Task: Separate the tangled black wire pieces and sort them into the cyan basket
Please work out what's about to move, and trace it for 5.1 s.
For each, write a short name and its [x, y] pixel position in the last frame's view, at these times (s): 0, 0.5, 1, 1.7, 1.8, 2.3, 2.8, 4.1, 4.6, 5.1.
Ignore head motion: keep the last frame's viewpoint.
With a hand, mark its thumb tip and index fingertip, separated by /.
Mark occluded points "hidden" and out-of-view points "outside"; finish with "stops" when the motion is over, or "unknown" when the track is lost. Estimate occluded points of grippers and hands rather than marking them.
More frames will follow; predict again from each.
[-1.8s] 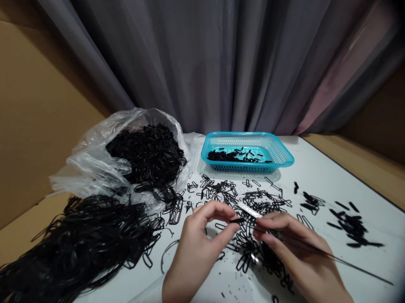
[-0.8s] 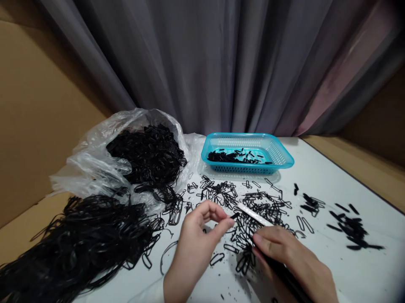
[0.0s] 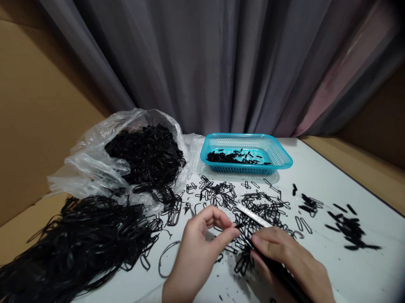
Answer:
black tweezers: [283, 275] [279, 278] [283, 276] [286, 277] [287, 278] [286, 282] [292, 281] [308, 252] [301, 214] [270, 249]
small black wire piece: [240, 226] [243, 238] [234, 223] [236, 229] [236, 229] [238, 231] [239, 234] [239, 232] [238, 227] [248, 258]
left hand: [237, 228]/[230, 229] [243, 237]/[231, 234] [227, 223]/[225, 225] [226, 230]/[231, 232] [227, 230]/[232, 232] [230, 231]/[234, 233] [233, 234]/[232, 231] [232, 232]/[234, 234] [234, 232]/[237, 232] [258, 265]/[247, 248]
right hand: [255, 255]/[252, 250] [260, 272]/[248, 249] [255, 258]/[252, 253] [256, 258]/[254, 257] [257, 259]/[254, 257] [260, 264]/[253, 261] [266, 258]/[257, 256] [267, 238]/[265, 250] [270, 209]/[262, 215] [245, 247]/[237, 227]

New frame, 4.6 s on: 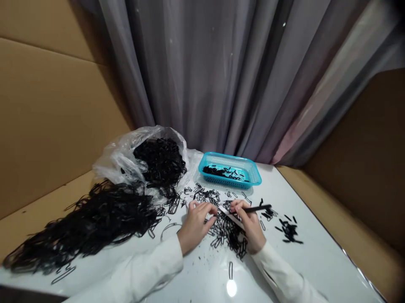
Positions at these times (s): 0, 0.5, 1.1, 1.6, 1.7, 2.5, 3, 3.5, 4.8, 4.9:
black tweezers: [253, 209] [235, 231] [237, 221] [248, 210] [249, 194] [228, 180] [231, 206] [222, 222] [269, 218] [264, 216]
small black wire piece: [217, 215] [220, 228] hidden hidden hidden hidden hidden hidden hidden hidden
left hand: [215, 217]/[217, 217] [224, 230]/[220, 224] [188, 246]/[197, 255] [176, 241]/[180, 248] [170, 235]/[167, 267] [159, 221]/[181, 215] [172, 225]/[201, 220] [175, 229]/[209, 227] [146, 232]/[172, 217] [150, 231]/[173, 216]
right hand: [237, 204]/[233, 209] [220, 226]/[217, 216] [225, 219]/[223, 209] [235, 204]/[235, 197] [238, 189]/[239, 183] [215, 177]/[207, 182] [230, 198]/[216, 190] [230, 213]/[211, 200] [256, 213]/[244, 211] [254, 214]/[244, 213]

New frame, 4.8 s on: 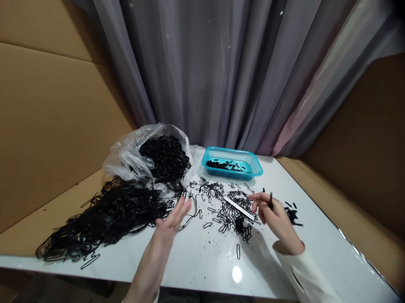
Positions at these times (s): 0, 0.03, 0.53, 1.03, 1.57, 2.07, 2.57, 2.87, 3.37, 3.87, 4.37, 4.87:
black tweezers: [271, 202] [266, 201] [251, 211] [244, 239] [291, 222] [223, 257] [232, 229] [222, 241] [235, 197] stops
white flat stick tool: [241, 210] [241, 210] [239, 208] [208, 231] [275, 214] stops
small clump of black wire loops: hidden hidden hidden hidden hidden hidden hidden hidden [179, 185] [197, 181] [212, 187] [210, 202]
left hand: [162, 218]/[183, 206] [166, 217]/[184, 205] [175, 216]/[193, 206] [224, 235]/[230, 241] [173, 212]/[173, 195] [191, 218]/[207, 204] [169, 247]/[175, 210] [203, 239]/[207, 211] [183, 183]/[182, 178] [197, 185]/[198, 186] [209, 193]/[215, 185] [203, 188]/[206, 180]
right hand: [259, 198]/[247, 198] [257, 200]/[247, 200] [246, 212]/[249, 212] [227, 243]/[232, 248] [281, 219]/[284, 223] [231, 246]/[223, 255] [240, 202]/[237, 214] [232, 206]/[225, 216] [242, 198]/[238, 197] [230, 199]/[226, 188] [216, 190]/[213, 181] [210, 201]/[207, 203]

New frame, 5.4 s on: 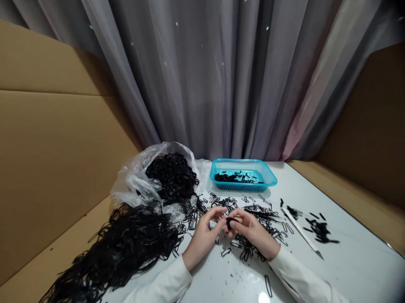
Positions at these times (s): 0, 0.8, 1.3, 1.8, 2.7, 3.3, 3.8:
white flat stick tool: [301, 231] [301, 231] [301, 231] [301, 231] [301, 231] [294, 223] [266, 196]
small clump of black wire loops: [228, 221] [228, 225] [238, 216] [233, 216] [228, 220] stops
left hand: [225, 219]/[228, 213] [227, 222]/[227, 229] [173, 178]/[171, 174] [230, 220]/[232, 212] [226, 217]/[227, 217] [230, 221]/[227, 221] [229, 221]/[226, 222]
right hand: [230, 222]/[229, 222] [229, 224]/[232, 225] [236, 212]/[236, 215] [234, 215]/[234, 218] [232, 222]/[231, 222] [290, 218]/[294, 218] [264, 200]/[267, 200]

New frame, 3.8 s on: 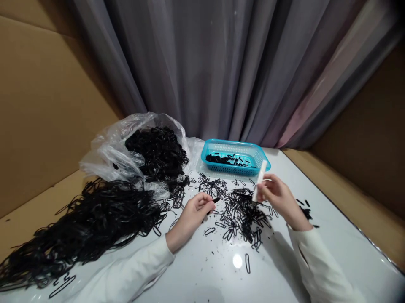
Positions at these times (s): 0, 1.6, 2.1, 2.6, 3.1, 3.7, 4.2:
white flat stick tool: [259, 181] [250, 205] [249, 209] [247, 212] [246, 214] [249, 218] [250, 221]
small clump of black wire loops: [216, 200] [212, 197] [210, 198] [207, 199] [209, 204] [211, 201] [213, 201]
right hand: [256, 184]/[258, 184] [236, 198]/[225, 198] unknown

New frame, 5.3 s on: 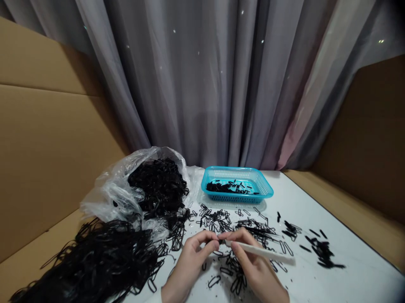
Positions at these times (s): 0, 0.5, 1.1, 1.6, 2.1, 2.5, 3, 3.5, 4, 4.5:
white flat stick tool: [261, 252] [258, 252] [257, 242] [256, 239] [258, 236] [258, 237] [260, 246] [259, 238] [258, 236] [262, 242]
right hand: [234, 241]/[225, 245] [230, 241]/[223, 248] [234, 236]/[230, 242] [236, 232]/[230, 239] [237, 231]/[230, 236] [237, 232]/[231, 237] [234, 237]/[228, 242] [238, 231]/[230, 238] [240, 230]/[232, 237] [237, 234]/[230, 239]

